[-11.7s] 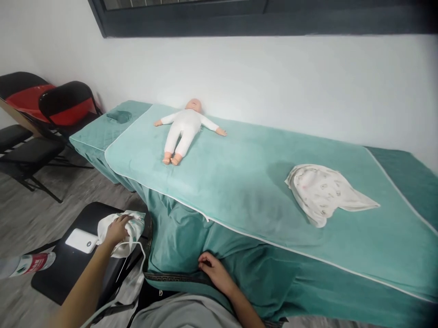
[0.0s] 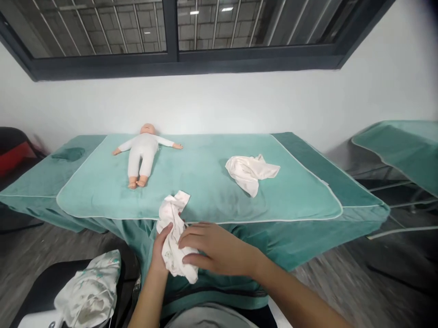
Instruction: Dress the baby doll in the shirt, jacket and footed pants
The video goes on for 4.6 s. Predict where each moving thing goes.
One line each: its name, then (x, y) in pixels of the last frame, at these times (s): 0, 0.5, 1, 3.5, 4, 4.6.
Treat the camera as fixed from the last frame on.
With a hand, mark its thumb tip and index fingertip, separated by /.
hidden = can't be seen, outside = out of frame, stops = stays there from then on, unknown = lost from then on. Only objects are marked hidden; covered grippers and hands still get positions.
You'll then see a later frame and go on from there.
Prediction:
white long-sleeved baby shirt: (249, 172) (249, 172) (249, 172) (248, 164) (241, 166) (215, 177)
crumpled white garment with pastel print: (175, 239) (189, 235) (200, 232) (290, 180) stops

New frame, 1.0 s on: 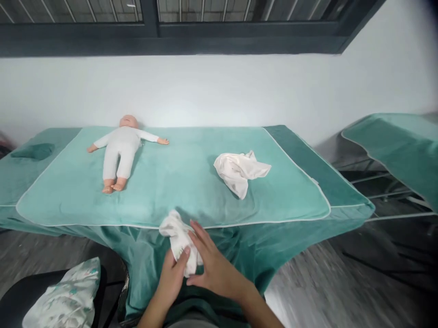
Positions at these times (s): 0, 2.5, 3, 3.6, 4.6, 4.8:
white long-sleeved baby shirt: (239, 170) (236, 163) (228, 166) (197, 182) (173, 171) (173, 172)
crumpled white garment with pastel print: (181, 242) (280, 179) stops
right hand: (189, 274)/(188, 230) (220, 177)/(224, 167) (209, 180)/(207, 176) (191, 182)/(188, 173) (228, 159)/(219, 153) (217, 165)/(208, 153)

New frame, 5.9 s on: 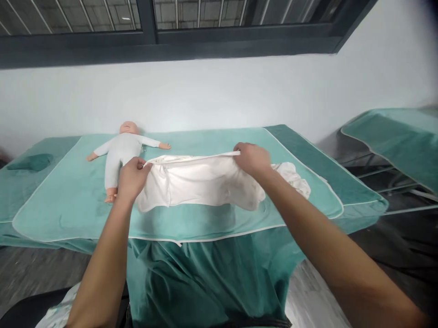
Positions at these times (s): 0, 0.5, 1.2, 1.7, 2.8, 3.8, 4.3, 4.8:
white long-sleeved baby shirt: (195, 180) (194, 184) (193, 163) (191, 163) (191, 166) (195, 165) stops
left hand: (149, 165)/(147, 165) (179, 174)/(181, 169) (184, 156)/(178, 150) (181, 166)/(182, 166) (172, 177)/(172, 184) stops
right hand: (239, 156)/(234, 153) (203, 167)/(204, 163) (199, 154)/(199, 146) (199, 169)/(197, 163) (230, 163)/(232, 165) (247, 152)/(248, 146) (237, 153)/(240, 151) (242, 154)/(243, 143)

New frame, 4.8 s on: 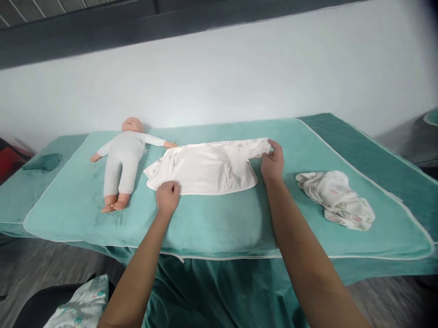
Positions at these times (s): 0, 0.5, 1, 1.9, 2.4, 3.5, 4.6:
right hand: (265, 156)/(268, 142) (267, 158)/(266, 146) (241, 157)/(238, 153) (204, 159)/(205, 151) (177, 162)/(180, 153) (180, 155)/(176, 147) (204, 157)/(211, 149)

